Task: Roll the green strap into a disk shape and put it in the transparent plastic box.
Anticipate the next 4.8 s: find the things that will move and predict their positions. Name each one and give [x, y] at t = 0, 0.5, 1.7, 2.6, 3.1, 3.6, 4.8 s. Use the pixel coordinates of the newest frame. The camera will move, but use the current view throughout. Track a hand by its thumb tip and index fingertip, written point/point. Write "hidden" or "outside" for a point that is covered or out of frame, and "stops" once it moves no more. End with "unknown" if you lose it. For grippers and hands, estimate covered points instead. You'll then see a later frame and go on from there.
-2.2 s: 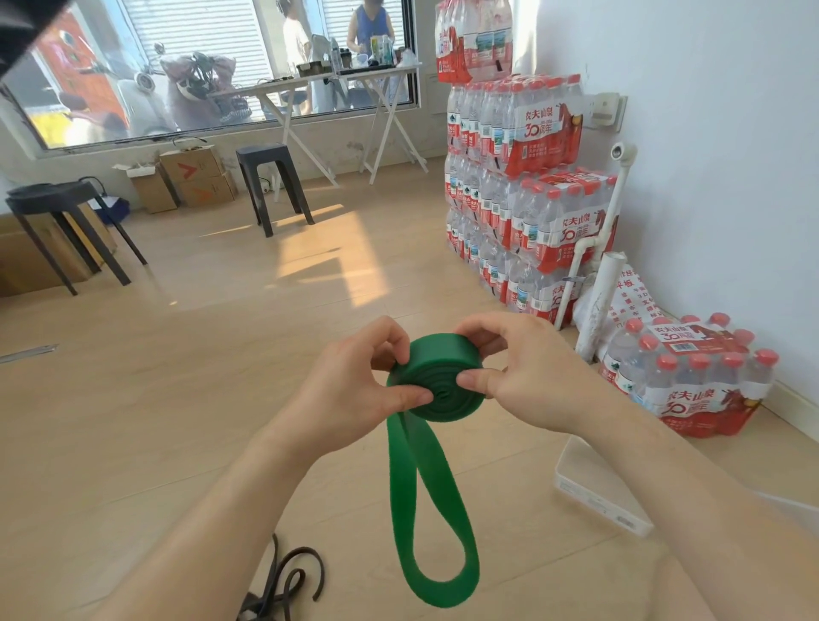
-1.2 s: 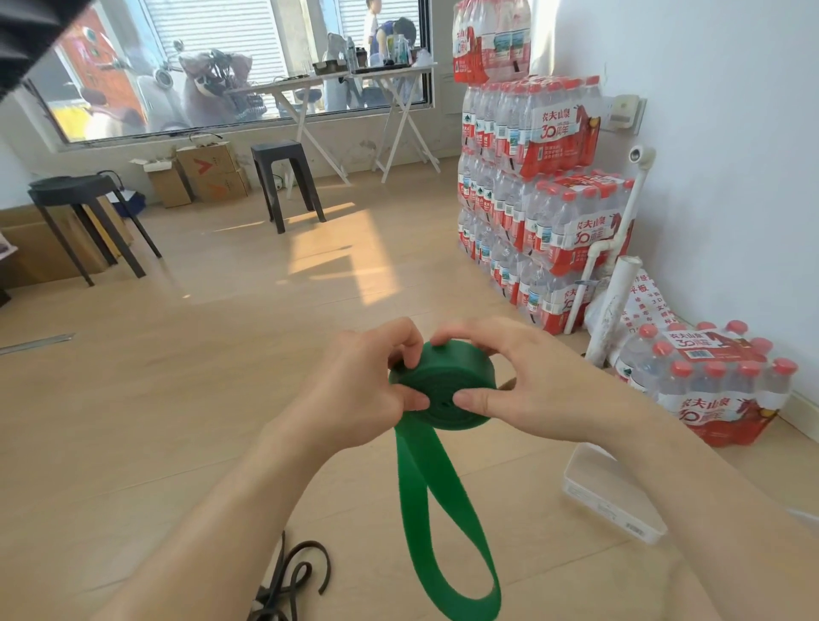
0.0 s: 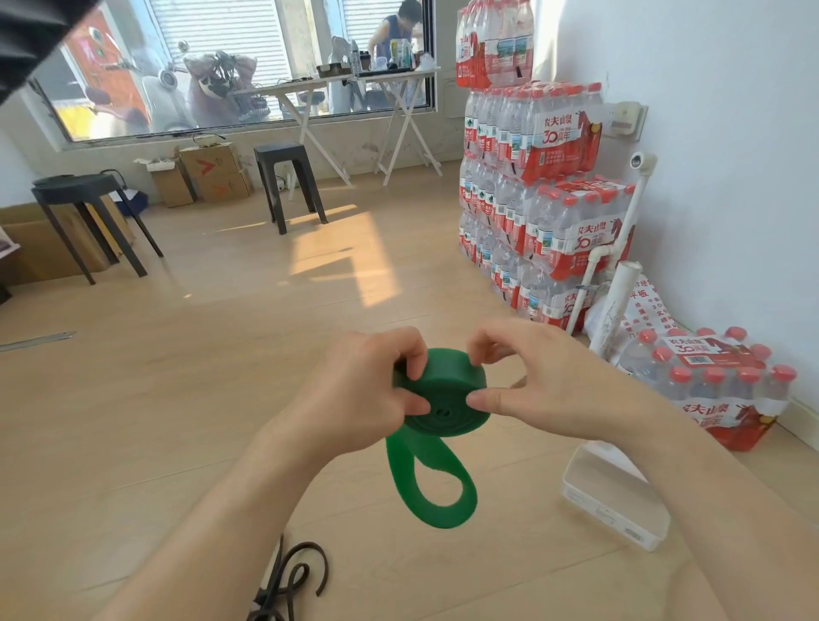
green strap: [440, 401] [443, 396] [456, 420] [456, 398] [457, 383] [450, 410] [457, 401]
left hand: [421, 402]/[408, 377] [429, 406]/[412, 373] [445, 413]/[438, 384] [430, 386]/[447, 331] [439, 380]/[428, 345] [438, 403]/[443, 368] [449, 410]/[430, 376]
right hand: [465, 401]/[466, 365] [456, 404]/[465, 349] [449, 406]/[443, 372] [465, 379]/[448, 347] [480, 356]/[469, 324] [444, 407]/[441, 367] [456, 400]/[461, 360]

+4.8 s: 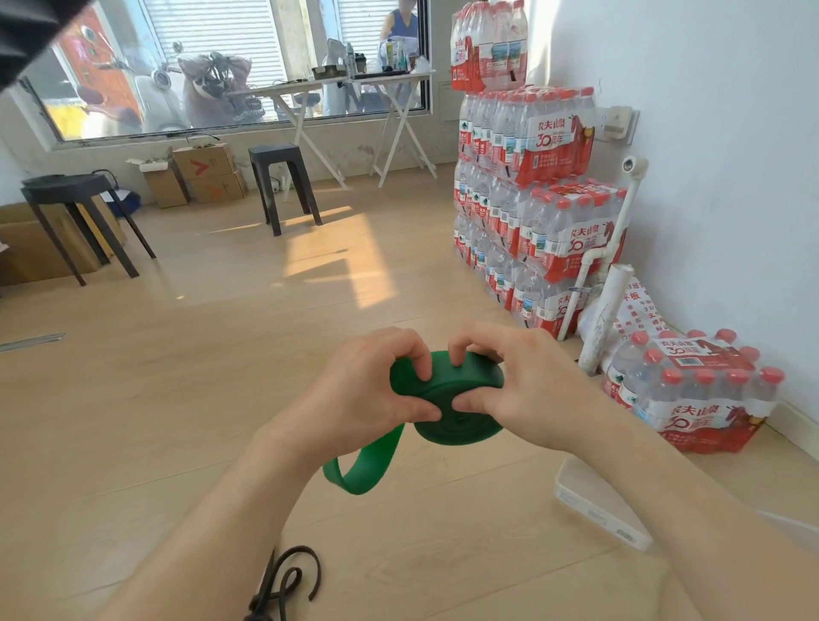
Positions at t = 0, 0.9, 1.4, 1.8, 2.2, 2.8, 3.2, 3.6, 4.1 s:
green strap: [450, 403] [498, 354] [494, 364] [478, 371] [480, 400] [452, 414] [456, 406] [458, 381] [461, 351]
left hand: [442, 412]/[424, 378] [362, 376]/[350, 366] [359, 349]/[361, 347] [345, 325]/[343, 341] [402, 412]/[394, 358] [433, 397]/[439, 364] [441, 396]/[430, 361] [439, 367]/[409, 356] [431, 339]/[409, 334]
right hand: [449, 402]/[454, 362] [510, 345]/[521, 324] [508, 352]/[518, 333] [501, 358]/[507, 340] [481, 380]/[486, 360] [453, 407]/[441, 369] [457, 379]/[445, 351] [472, 338]/[470, 320] [491, 312]/[491, 298]

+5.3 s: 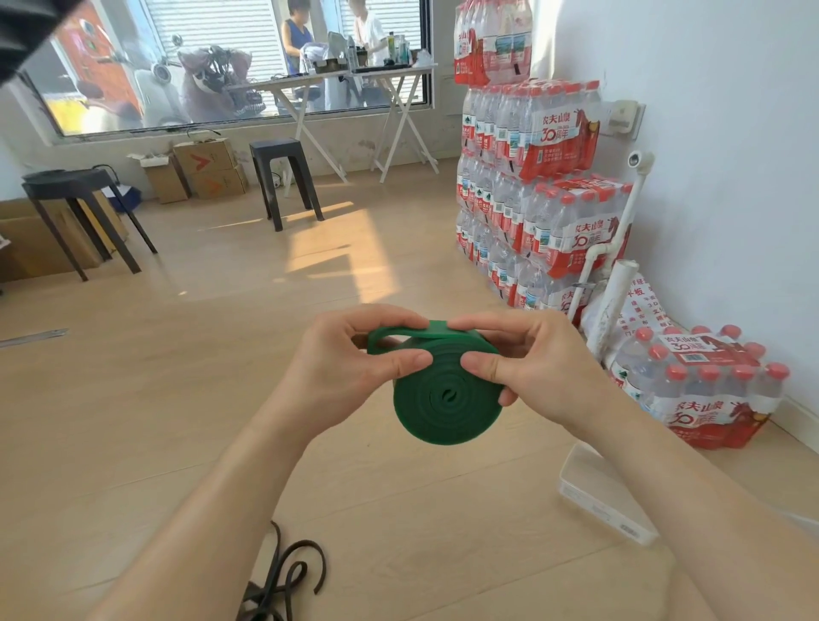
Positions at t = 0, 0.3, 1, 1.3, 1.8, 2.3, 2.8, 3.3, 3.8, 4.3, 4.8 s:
green strap: [445, 389] [470, 361] [546, 378] [723, 407] [699, 478] [694, 557] [648, 569] [645, 565] [604, 526] [568, 497] [561, 513]
transparent plastic box with white paper in lid: [605, 494] [605, 494] [605, 494] [605, 494] [605, 494] [605, 494] [579, 520] [587, 498] [547, 481] [557, 464] [557, 464]
left hand: [430, 358]/[427, 325] [430, 324]/[446, 299] [510, 423]/[532, 315] [628, 430]/[705, 345] [666, 476]/[700, 424] [587, 513]/[600, 502] [540, 509]/[538, 507] [518, 496]/[542, 481] [507, 486]/[485, 470] [570, 529]/[546, 462] [567, 539]/[543, 487]
right hand: [459, 358]/[446, 322] [486, 325]/[482, 294] [552, 337]/[556, 327] [698, 379]/[697, 347] [692, 466]/[691, 435] [702, 549]/[703, 526] [660, 560]/[662, 544] [660, 558]/[665, 544] [615, 519]/[619, 501] [573, 494]/[577, 479] [570, 504]/[569, 497]

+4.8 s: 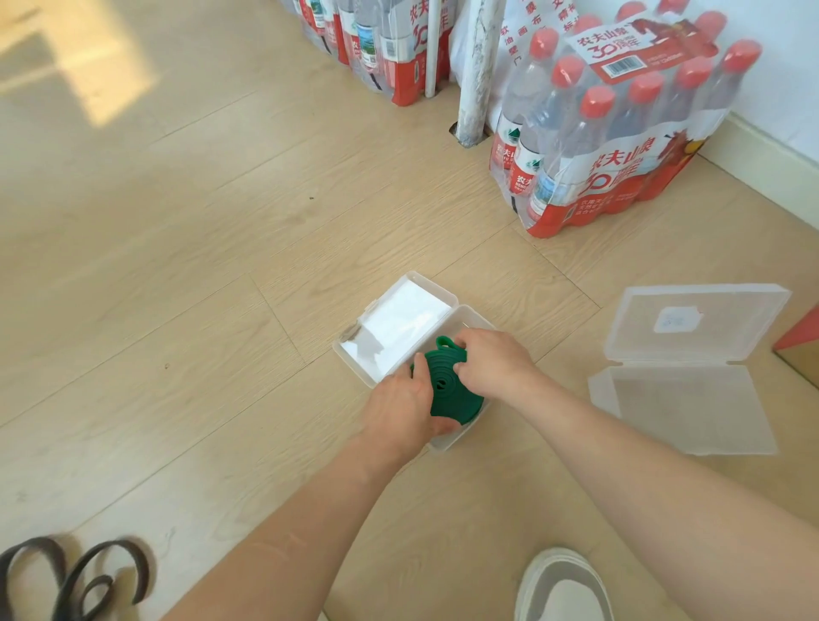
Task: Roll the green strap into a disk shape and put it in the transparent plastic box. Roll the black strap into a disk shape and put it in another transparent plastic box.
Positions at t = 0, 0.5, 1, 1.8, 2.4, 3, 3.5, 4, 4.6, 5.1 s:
green strap: [447, 382] [444, 383] [429, 390] [433, 389] hidden hidden hidden hidden hidden hidden
transparent plastic box with white paper in lid: [416, 352] [416, 352] [416, 352] [416, 352] [452, 377] [473, 294] [476, 248] stops
transparent plastic box with small sticker: [691, 368] [691, 368] [691, 368] [691, 368] [691, 368] [685, 377] [524, 346] outside stops
black strap: [77, 580] [77, 580] [77, 580] [77, 580] [77, 580] [77, 580] [77, 580] [77, 580] [77, 580] outside
left hand: [458, 412]/[420, 351] [457, 413]/[418, 365] [432, 418]/[429, 390] [349, 386]/[380, 358] [435, 440]/[432, 414] [449, 330]/[482, 287] [496, 402]/[519, 375] [114, 387]/[212, 383] outside outside
right hand: [458, 360]/[457, 347] [454, 361]/[461, 359] [451, 365]/[464, 369] [522, 293]/[509, 286] [486, 398]/[494, 343] [680, 298]/[665, 280] [500, 274]/[507, 259] [312, 297]/[283, 244] outside outside

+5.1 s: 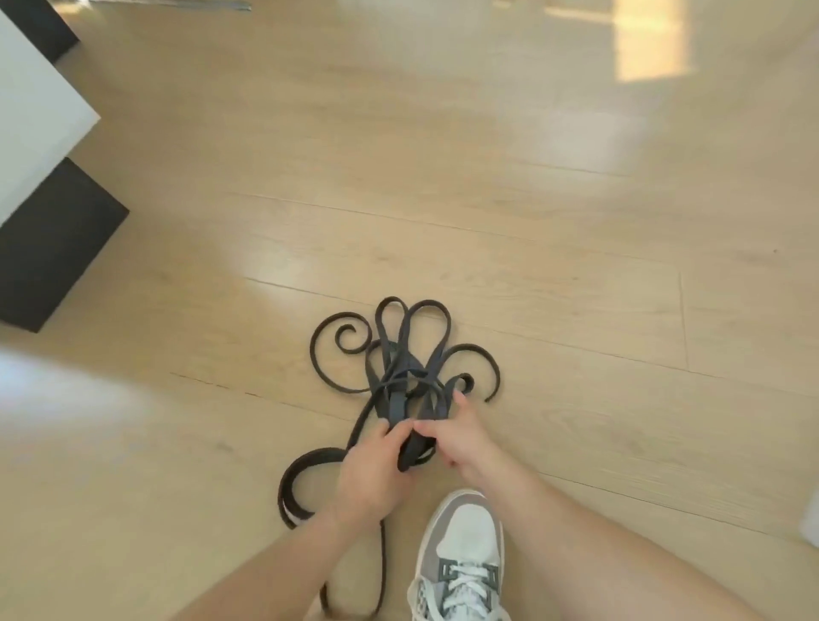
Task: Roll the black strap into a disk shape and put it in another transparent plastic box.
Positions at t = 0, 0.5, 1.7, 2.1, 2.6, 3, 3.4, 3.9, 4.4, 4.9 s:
black strap: [397, 397] [553, 204] [669, 300] [639, 296] [584, 390] [612, 365] [580, 389] [528, 406] [533, 396] [630, 327]
right hand: [412, 423]/[444, 389] [776, 162]/[709, 86] outside outside [793, 367]/[782, 380] [804, 328]/[784, 358] [758, 291]/[719, 240] [590, 450]/[588, 439] [575, 400]/[593, 387] outside

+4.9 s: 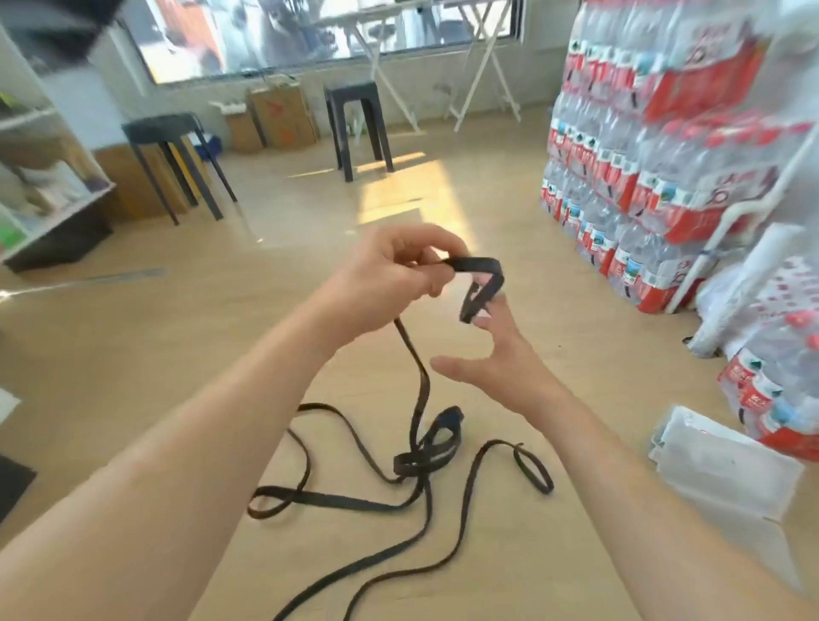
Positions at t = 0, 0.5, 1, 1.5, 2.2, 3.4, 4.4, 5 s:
black strap: [420, 442] [426, 515] [472, 505] [458, 495] [480, 483] [480, 486] [478, 502] [483, 505]
left hand: [443, 274]/[468, 264] [340, 87]/[383, 23] [466, 329]/[491, 328] [457, 350]/[467, 350] [503, 346]/[507, 343] [514, 362]/[512, 355] [513, 412]/[541, 386] [540, 417]/[545, 383]
right hand: [428, 359]/[466, 283] [448, 414]/[447, 441] [505, 365]/[485, 341] [482, 406]/[443, 404] [505, 351]/[510, 348] [521, 352]/[503, 356] [522, 405]/[492, 372] [526, 403]/[517, 354]

